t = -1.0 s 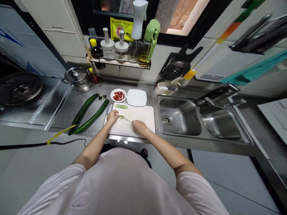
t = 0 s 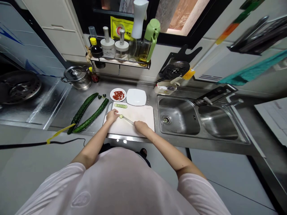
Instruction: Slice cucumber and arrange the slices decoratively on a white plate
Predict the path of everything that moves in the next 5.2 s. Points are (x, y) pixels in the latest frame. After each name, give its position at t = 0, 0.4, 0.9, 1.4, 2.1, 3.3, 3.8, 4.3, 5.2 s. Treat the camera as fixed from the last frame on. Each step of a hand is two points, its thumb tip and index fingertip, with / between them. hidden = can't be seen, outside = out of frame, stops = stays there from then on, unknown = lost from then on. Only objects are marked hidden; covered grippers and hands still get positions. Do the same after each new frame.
small kitchen knife: (130, 121) (129, 120) (130, 121) (130, 121) (131, 122) (141, 121) stops
round cucumber slice: (121, 116) (121, 116) (121, 116) (121, 116) (121, 116) (116, 109) stops
round cucumber slice: hidden hidden hidden hidden hidden hidden hidden (126, 107) (125, 116)
left hand: (119, 115)/(118, 113) (120, 115)/(118, 113) (119, 115)/(118, 113) (120, 115)/(118, 113) (119, 115)/(119, 113) (114, 109)/(115, 107) (116, 109)/(116, 108) (126, 107)/(126, 106) (124, 117)/(124, 114)
right hand: (138, 126)/(136, 126) (135, 123)/(133, 124) (137, 124)/(135, 125) (138, 125)/(136, 126) (139, 127)/(137, 127) (143, 126)/(143, 127) stops

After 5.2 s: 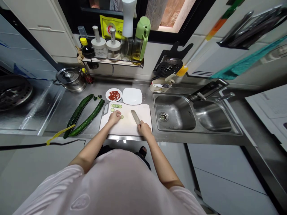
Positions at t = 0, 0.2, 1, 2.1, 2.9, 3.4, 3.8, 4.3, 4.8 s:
small kitchen knife: (137, 119) (136, 120) (130, 124) stops
right hand: (140, 125)/(140, 124) (139, 125)/(139, 125) (136, 130)/(135, 129) (135, 128)/(132, 127) (137, 130)/(135, 129) (134, 128)/(132, 127) stops

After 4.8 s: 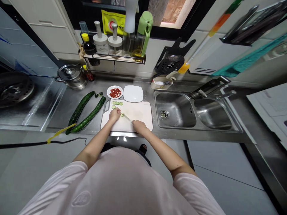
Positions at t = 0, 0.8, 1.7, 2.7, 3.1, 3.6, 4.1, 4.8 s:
small kitchen knife: (130, 119) (129, 119) (132, 121) (138, 117) stops
round cucumber slice: (123, 115) (122, 115) (123, 114) (115, 109) (114, 108) hidden hidden hidden
round cucumber slice: hidden hidden hidden hidden hidden hidden (122, 104) (124, 110)
left hand: (120, 113)/(120, 112) (120, 113)/(120, 112) (121, 115)/(122, 113) (113, 109)/(114, 107) (112, 109)/(113, 108) (114, 108)/(115, 107) (121, 104)/(122, 103) (123, 110)/(123, 108)
right hand: (136, 125)/(134, 125) (135, 124)/(133, 124) (137, 127)/(137, 126) (141, 123)/(141, 121) stops

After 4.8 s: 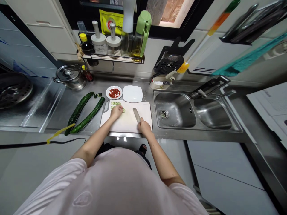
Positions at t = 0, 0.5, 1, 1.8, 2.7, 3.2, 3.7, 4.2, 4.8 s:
small kitchen knife: (137, 117) (136, 118) (131, 122) (130, 122) stops
right hand: (140, 123)/(140, 121) (139, 124)/(139, 121) (137, 128)/(135, 126) (136, 129)/(133, 126) (135, 128)/(132, 125) (138, 130)/(135, 127) (135, 127)/(133, 125) stops

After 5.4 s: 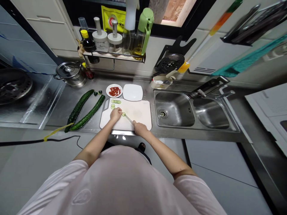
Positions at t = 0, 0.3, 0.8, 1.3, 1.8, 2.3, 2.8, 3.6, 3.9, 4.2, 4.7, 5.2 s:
small kitchen knife: (130, 120) (130, 120) (129, 118) (129, 119) (130, 120) (134, 124) (138, 121) (139, 114) stops
round cucumber slice: (124, 114) (124, 114) (124, 114) (124, 115) (124, 114) (124, 114) (124, 114) (125, 114) (124, 115) (117, 111) (113, 109) (112, 109)
left hand: (121, 113)/(121, 111) (121, 113)/(121, 111) (122, 113)/(121, 111) (122, 113)/(121, 112) (122, 113)/(121, 112) (122, 113)/(121, 112) (122, 113)/(121, 112) (123, 114)/(123, 114) (123, 114)/(123, 114) (115, 111)/(115, 109) (111, 109)/(111, 106) (111, 109)/(112, 108)
right hand: (136, 127)/(134, 124) (136, 127)/(133, 124) (135, 126)/(132, 123) (135, 126)/(133, 123) (137, 128)/(134, 124) (140, 131)/(137, 128) (142, 127)/(141, 125) (141, 121)/(141, 118) stops

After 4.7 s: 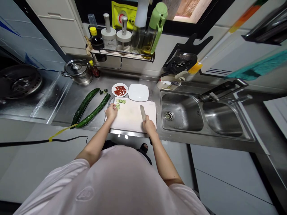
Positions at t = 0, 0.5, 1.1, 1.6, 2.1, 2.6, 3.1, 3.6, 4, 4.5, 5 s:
small kitchen knife: (143, 115) (143, 114) (143, 115) (142, 115) (142, 115) (142, 115) (141, 115) (137, 118) (135, 121) (134, 120) (133, 119)
round cucumber slice: hidden hidden (125, 102) (125, 102) (129, 112) stops
left hand: (115, 109)/(115, 106) (115, 109)/(117, 107) (124, 103)/(125, 101) (124, 102)/(125, 102) (127, 112)/(128, 110) stops
right hand: (145, 122)/(145, 119) (145, 122)/(145, 118) (144, 122)/(144, 118) (145, 122)/(144, 118) (145, 122)/(144, 118) (144, 122)/(143, 118) (145, 122)/(144, 118) (141, 125)/(139, 122) (140, 127)/(138, 123) stops

